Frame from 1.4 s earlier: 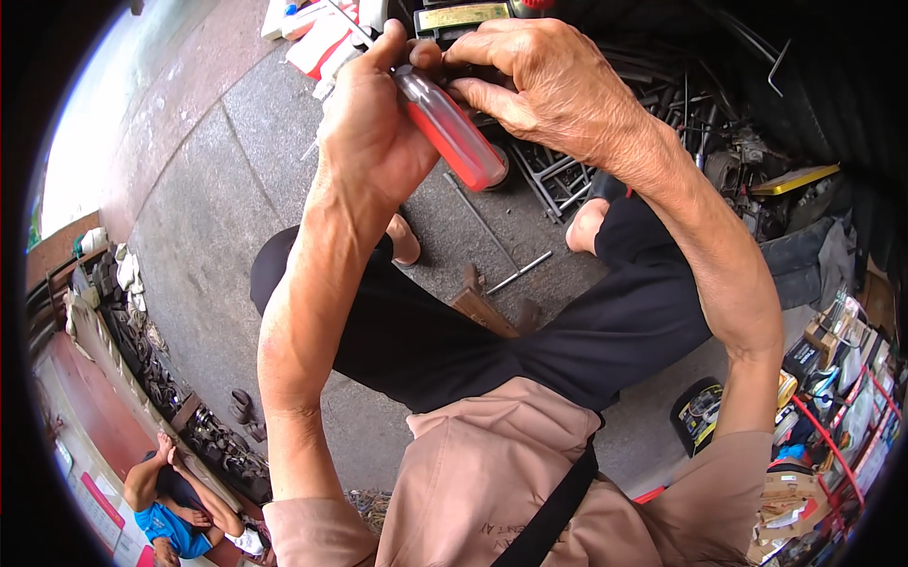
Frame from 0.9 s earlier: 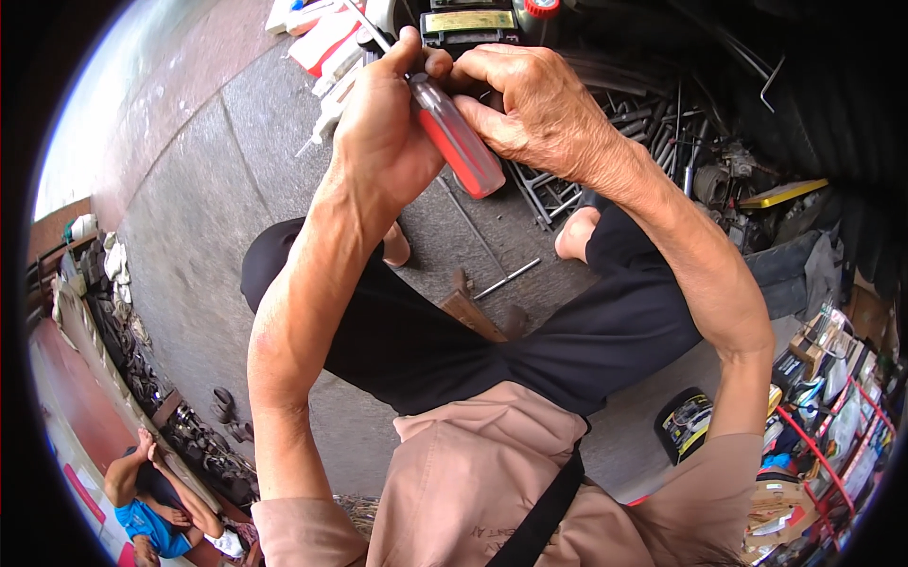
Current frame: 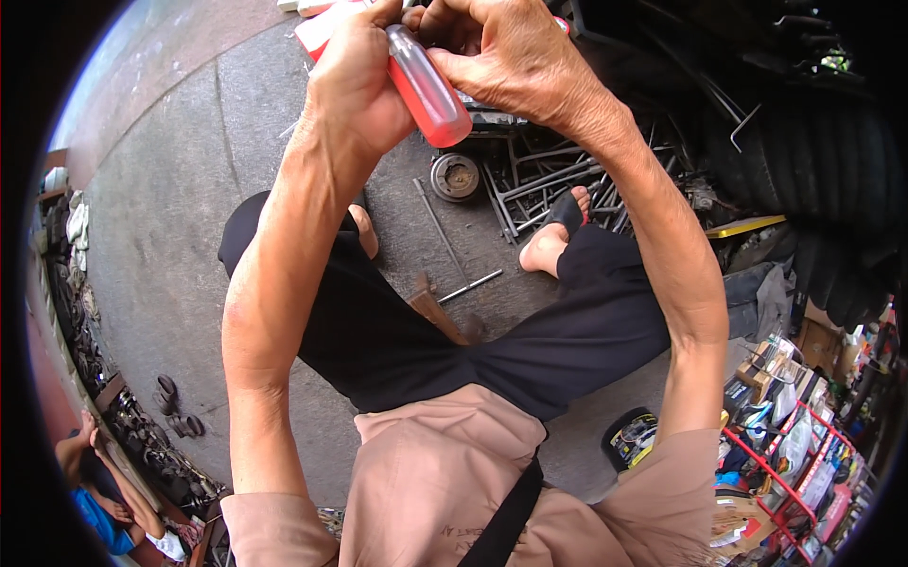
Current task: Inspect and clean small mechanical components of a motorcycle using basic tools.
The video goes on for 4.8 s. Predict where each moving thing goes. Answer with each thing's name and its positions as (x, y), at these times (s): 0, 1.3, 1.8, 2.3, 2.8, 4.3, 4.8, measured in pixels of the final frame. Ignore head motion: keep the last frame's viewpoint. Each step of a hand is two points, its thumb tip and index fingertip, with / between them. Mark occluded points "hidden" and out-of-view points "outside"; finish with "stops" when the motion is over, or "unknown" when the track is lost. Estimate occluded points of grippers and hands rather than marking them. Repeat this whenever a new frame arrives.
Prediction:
red-handled screwdriver: (416, 68) (395, 80) (393, 83) (395, 87) (396, 91) (409, 78) (423, 85)
left hand: outside/(407, 3) (396, 5)/(406, 24) (401, 13)/(423, 19) (418, 25)/(427, 26) (438, 38)/(434, 36) (432, 12)/(432, 21) (448, 19)/(450, 28)
right hand: (415, 37)/(413, 7) (521, 113)/(530, 112) (520, 114)/(530, 114) (519, 117)/(531, 118) (529, 118)/(532, 121) stops

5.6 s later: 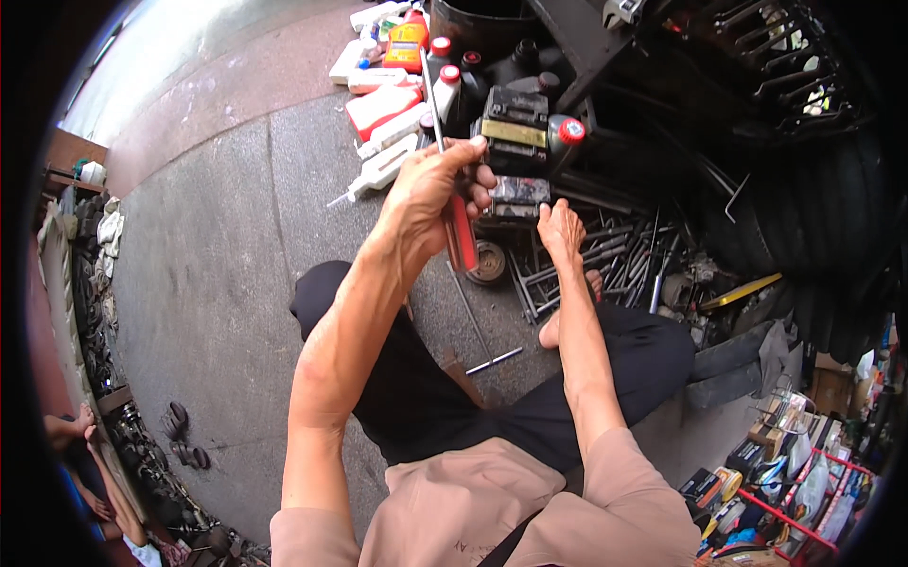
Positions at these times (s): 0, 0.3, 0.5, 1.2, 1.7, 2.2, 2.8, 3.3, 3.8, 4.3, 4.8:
red-handled screwdriver: (451, 198) (459, 200) (464, 206) (454, 209) (448, 200) (449, 200) (444, 201) (439, 201) (441, 199) (460, 207) (467, 180)
small terminal bolt: hidden hidden (504, 166) (498, 154) (488, 208) (485, 206) hidden hidden hidden hidden hidden
left hand: (477, 144)/(478, 154) (492, 147)/(485, 153) (493, 159)/(497, 152) (492, 148)/(491, 146) (479, 134)/(475, 142) (478, 136)/(477, 144) unknown
right hand: (544, 205)/(556, 211) (543, 203)/(552, 212) (530, 157)/(522, 166) (508, 159)/(502, 148) (490, 210)/(494, 208) (487, 202)/(491, 202) (483, 204)/(491, 203) (478, 203)/(487, 202) (479, 204)/(493, 200) (480, 203)/(483, 198) (491, 205)/(503, 198)

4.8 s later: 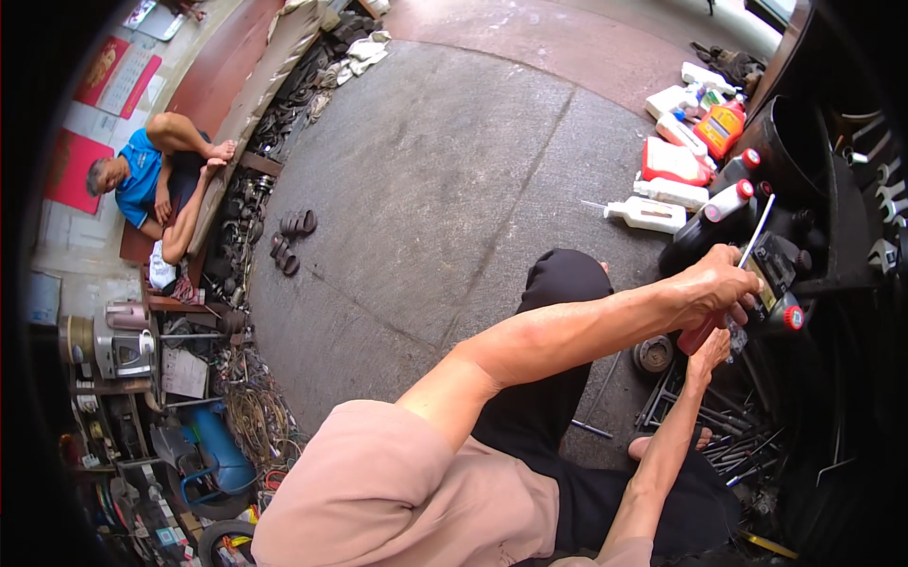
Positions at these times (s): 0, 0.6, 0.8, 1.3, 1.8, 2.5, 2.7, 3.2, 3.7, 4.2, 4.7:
right hand: (697, 317)/(707, 319) (695, 321)/(718, 315) (696, 320)/(723, 315) (699, 315)/(723, 310) (703, 315)/(723, 310) (705, 318)/(722, 315) (705, 321)/(720, 317) (703, 320)/(716, 317) (704, 322)/(714, 320) (704, 326)/(711, 325) (704, 329)/(708, 328)

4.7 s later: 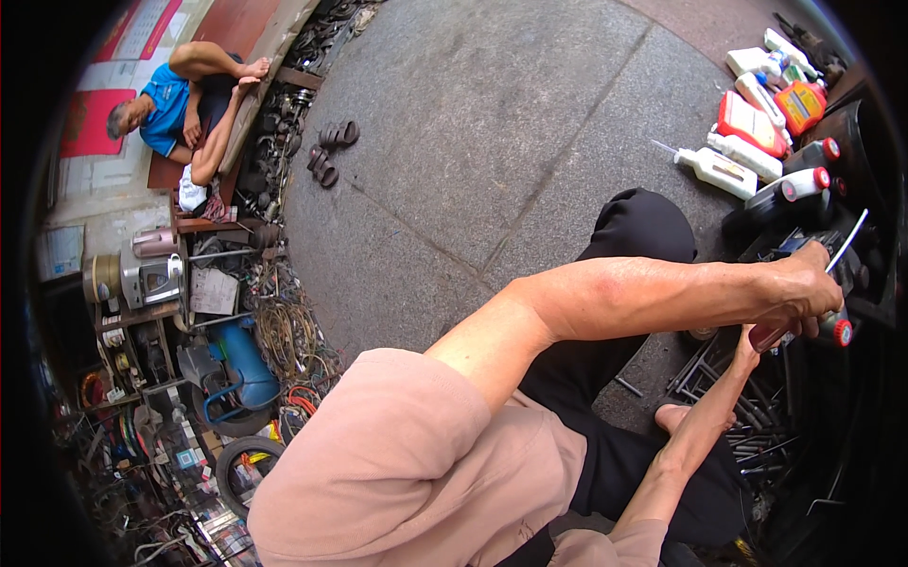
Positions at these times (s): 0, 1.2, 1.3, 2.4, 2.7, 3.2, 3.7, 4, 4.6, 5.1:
red-handled screwdriver: (800, 298) (780, 297) (780, 296) (780, 294) (778, 292) (778, 294) (778, 294) (778, 297) (777, 288) (779, 296)
left hand: (827, 305)/(827, 293) (836, 294)/(826, 291) (836, 292)/(826, 289) (834, 282)/(830, 286) (834, 280)/(827, 276) (836, 282)/(828, 278) (834, 281)/(826, 279) (835, 288)/(826, 288) (820, 285)/(812, 279) (824, 293)/(818, 285)
right hand: (755, 309)/(759, 309) (747, 274)/(761, 279) (746, 275)/(762, 279) (757, 286)/(757, 290) (756, 284)/(754, 295) (753, 286)/(758, 288) (753, 285)/(752, 290) (742, 283)/(753, 289) (739, 290)/(743, 286) (751, 284)/(750, 290)

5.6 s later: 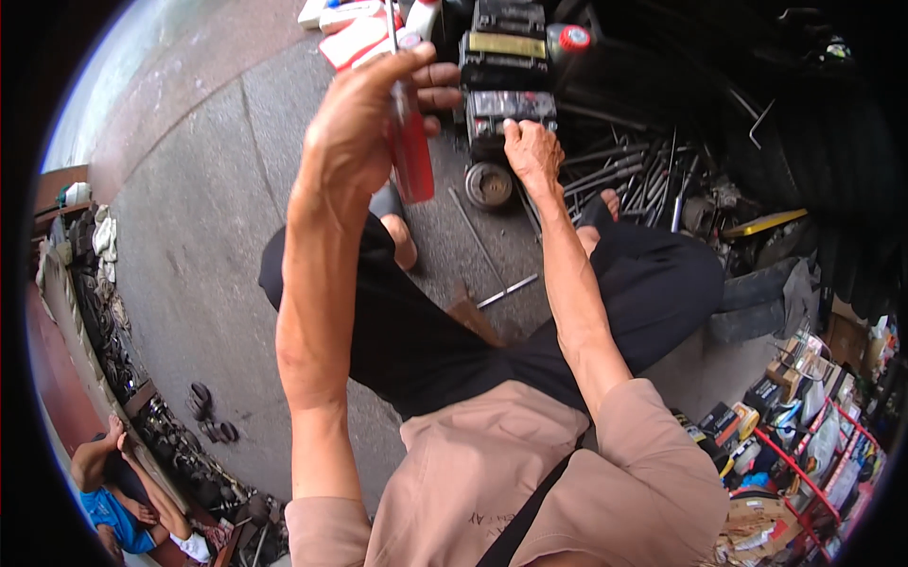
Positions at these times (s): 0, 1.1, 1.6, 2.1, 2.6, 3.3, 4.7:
red-handled screwdriver: (404, 120) (418, 113) (442, 117) (542, 118) (551, 115) (548, 111) (548, 118)
metal T-handle socket wrench: (485, 247) (479, 240) (519, 209) (725, 112) (707, 88) (687, 78) (697, 80)
left hand: (422, 48)/(430, 55) (431, 41)/(436, 51) (480, 36)/(463, 59) (599, 76)/(597, 96) (602, 68)/(611, 90) (598, 72)/(603, 89) (598, 93)/(595, 93)
right hand: (507, 125)/(516, 142) (489, 276)/(495, 271) (485, 189)/(512, 203) (677, 79)/(686, 88) (643, 55)/(654, 67) (627, 53)/(639, 67) (648, 52)/(655, 50)

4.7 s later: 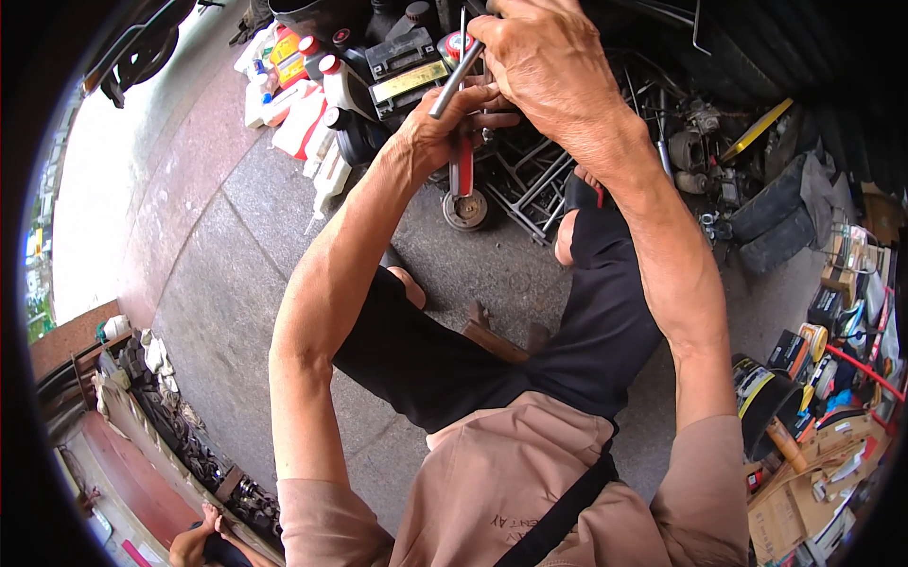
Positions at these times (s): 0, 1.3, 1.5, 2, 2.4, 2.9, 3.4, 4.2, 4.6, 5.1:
red-handled screwdriver: (461, 139) (462, 127) (460, 128) (474, 129) (469, 131) (468, 131) (481, 134) (487, 132) (483, 135) (473, 133)
metal T-handle socket wrench: (480, 60) (477, 46) (479, 52) (504, 58) (490, 52) (485, 54) (508, 63) (536, 69) (512, 63) (507, 48)
left hand: (495, 91)/(495, 91) (486, 69)/(498, 77) (491, 71)/(503, 80) (513, 86)/(512, 86) (504, 76)/(506, 81) (502, 78)/(508, 82) (519, 85)/(523, 89) (523, 88)/(531, 89) (519, 90)/(530, 90) (513, 77)/(521, 78)
right hand: (480, 39)/(488, 32) (519, 28)/(516, 20) (499, 22)/(494, 16) (501, 2)/(528, 18) (527, 31)/(523, 26) (513, 25)/(518, 16) outside/(536, 1) (528, 15)/(550, 36) (509, 36)/(533, 39) (529, 40)/(514, 28)

